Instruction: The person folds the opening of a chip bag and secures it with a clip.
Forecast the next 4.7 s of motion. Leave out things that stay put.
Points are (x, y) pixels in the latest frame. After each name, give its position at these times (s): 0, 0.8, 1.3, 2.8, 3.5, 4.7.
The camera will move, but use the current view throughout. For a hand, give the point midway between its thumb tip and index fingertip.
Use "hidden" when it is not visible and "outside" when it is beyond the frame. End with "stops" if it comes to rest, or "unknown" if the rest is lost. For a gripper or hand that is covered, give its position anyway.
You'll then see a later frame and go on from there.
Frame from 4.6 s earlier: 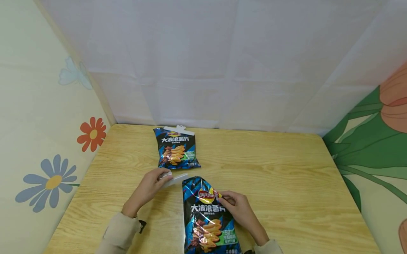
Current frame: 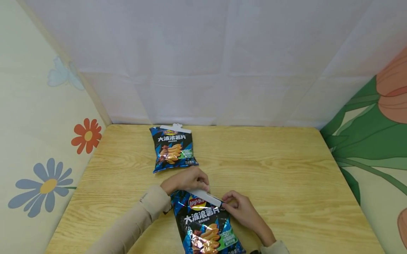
blue and black Lay's chip bag: (205, 224) (208, 224) (209, 224) (210, 222) (219, 214) hidden
white plastic bag clip: (207, 197) (210, 199) (212, 199) (217, 196) (222, 184) hidden
left hand: (215, 191) (219, 193) (221, 193) (224, 188) (215, 168) unknown
right hand: (228, 204) (232, 201) (232, 198) (228, 199) (240, 192) unknown

